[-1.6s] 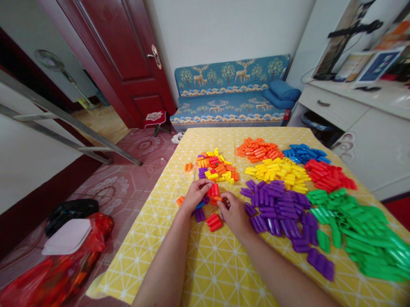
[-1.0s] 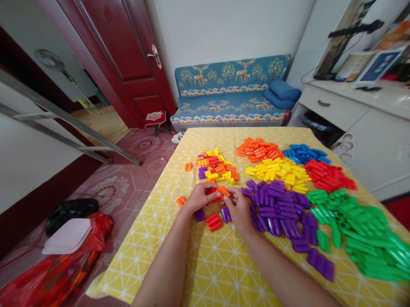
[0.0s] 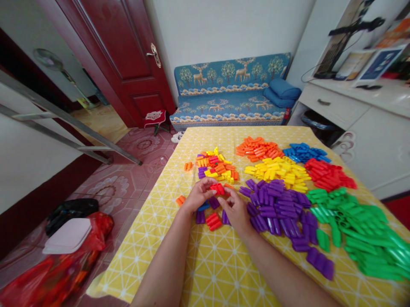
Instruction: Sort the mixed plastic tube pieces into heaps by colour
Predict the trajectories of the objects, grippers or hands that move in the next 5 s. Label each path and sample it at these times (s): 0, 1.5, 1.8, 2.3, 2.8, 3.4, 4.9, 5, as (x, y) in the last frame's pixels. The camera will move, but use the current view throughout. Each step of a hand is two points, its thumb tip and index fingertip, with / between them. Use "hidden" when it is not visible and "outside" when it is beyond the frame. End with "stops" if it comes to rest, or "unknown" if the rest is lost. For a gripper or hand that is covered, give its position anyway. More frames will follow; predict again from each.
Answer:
red tube block: (218, 189) (221, 195) (234, 186) (227, 189) (226, 190) (222, 193) (213, 202) (213, 202)
left hand: (219, 192)/(217, 185) (217, 187)/(216, 188) (219, 191)/(223, 187) (218, 194)/(223, 196) (222, 199)/(225, 199) (211, 192)/(220, 190) (214, 182)/(217, 182) (215, 183)/(218, 183)
right hand: (221, 198)/(222, 190) (227, 195)/(227, 199) (240, 189)/(238, 189) (233, 190)/(232, 190) (232, 191)/(231, 191) (226, 193)/(226, 193) (221, 203)/(224, 187) (221, 202)/(225, 186)

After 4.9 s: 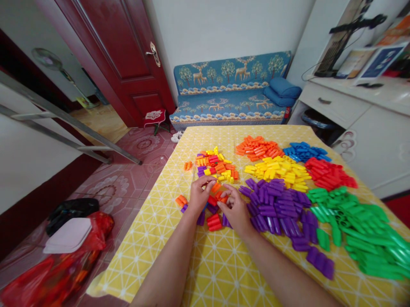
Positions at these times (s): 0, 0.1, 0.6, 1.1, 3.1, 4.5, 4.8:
bunch of orange tube pieces: (218, 192) (219, 192) (220, 192) (226, 198) (304, 164) hidden hidden
left hand: (214, 182)/(217, 181) (215, 182)/(218, 182) (216, 184)/(218, 184) (223, 189)/(224, 188) (219, 184)/(219, 183) stops
right hand: (221, 202)/(224, 186) (221, 201)/(225, 186) (224, 197)/(227, 187) (222, 199)/(222, 186) (296, 167)/(302, 161) unknown

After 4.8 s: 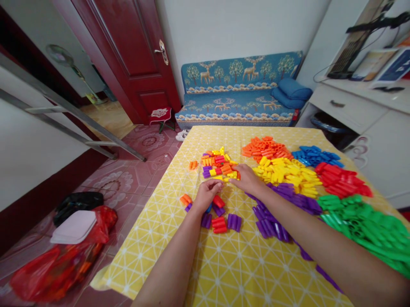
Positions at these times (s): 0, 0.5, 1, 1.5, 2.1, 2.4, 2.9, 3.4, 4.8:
bunch of yellow tube pieces: (231, 177) (221, 188) (224, 191) (227, 187) (227, 185) (228, 186) (228, 185) (229, 188) (238, 184)
left hand: (224, 184)/(223, 184) (213, 190)/(221, 178) (217, 193)/(223, 182) (223, 190)/(224, 180) (225, 187)/(225, 179) (224, 185)/(226, 181) (227, 187)/(228, 182) (231, 191)/(231, 181) (229, 198)/(233, 194)
right hand: (231, 179)/(231, 170) (229, 200)/(222, 193) (231, 199)/(226, 193) (233, 193)/(232, 184) (231, 193)/(229, 186) (233, 191)/(230, 185) (234, 188)/(230, 185) (234, 187)/(230, 184) (241, 181)/(240, 176)

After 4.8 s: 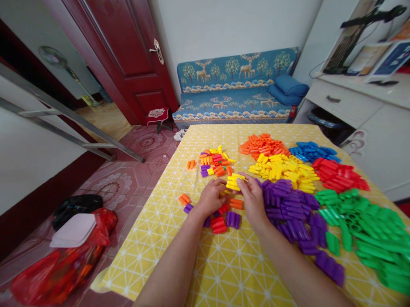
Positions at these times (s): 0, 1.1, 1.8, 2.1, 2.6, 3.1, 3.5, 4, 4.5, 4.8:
bunch of yellow tube pieces: (235, 182) (242, 144) (242, 144) (242, 144) (242, 144) (242, 144) (242, 144) (237, 143) stops
left hand: (228, 197)/(232, 193) (223, 196)/(230, 189) (228, 189)/(226, 190) (225, 185)/(226, 189) (216, 182)/(224, 176) (221, 181)/(224, 175) (221, 181)/(224, 178) stops
right hand: (239, 179)/(238, 174) (248, 143)/(253, 136) (228, 192)/(225, 189) (266, 168)/(268, 168) (220, 197)/(219, 187) (227, 190)/(229, 187) (251, 175)/(249, 174) (243, 151)/(237, 147) (239, 145)/(235, 144) (239, 144)/(236, 144)

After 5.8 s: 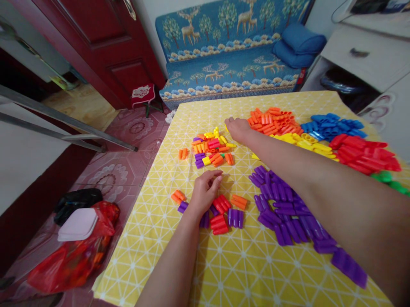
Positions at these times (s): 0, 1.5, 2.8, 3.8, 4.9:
orange tube piece: (218, 160) (218, 160) hidden (237, 171) (256, 160)
purple tube block: (236, 218) (236, 218) (227, 183) hidden hidden
left hand: (221, 177)/(223, 173) (221, 179)/(223, 174) (226, 166)/(232, 157) (240, 179)/(236, 184) (209, 148)/(225, 151)
right hand: (229, 130)/(227, 123) (251, 192)/(247, 176) (231, 190)/(227, 173) (238, 176)/(239, 166) (262, 162)/(261, 154)

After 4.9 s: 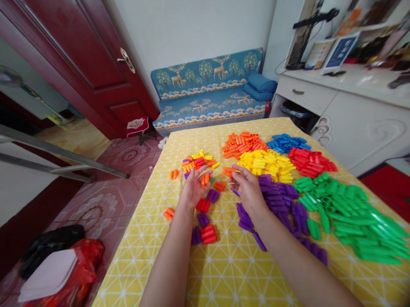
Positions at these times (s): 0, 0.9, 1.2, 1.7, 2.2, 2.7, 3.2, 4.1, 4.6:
small orange tube block: (206, 179) (193, 170) (193, 173) (214, 157) hidden hidden hidden hidden hidden
red tube block: (208, 235) (208, 235) (208, 235) (208, 235) (208, 235) (208, 235) (211, 181) stops
purple tube block: (196, 235) (196, 235) (196, 235) (196, 235) (196, 235) (196, 235) (209, 189) hidden hidden
small purple tube block: (204, 219) (204, 219) (204, 219) (204, 219) (204, 219) (204, 219) (218, 183) hidden hidden
blue tube block: (182, 203) (182, 203) (182, 203) (182, 203) (182, 203) (182, 203) (203, 172) (208, 184) hidden
left hand: (194, 166)/(208, 167) (187, 173)/(189, 167) (191, 174)/(190, 168) (206, 152)/(212, 150) (203, 164)/(203, 161) (199, 261)/(182, 215) (220, 189)/(210, 174) unknown
right hand: (232, 172)/(233, 167) (204, 191)/(203, 189) (211, 185)/(213, 177) (238, 178)/(229, 174) (237, 180)/(227, 177) (236, 181)/(226, 177) (237, 186)/(228, 179) (226, 184)/(223, 177) (213, 188)/(214, 182)

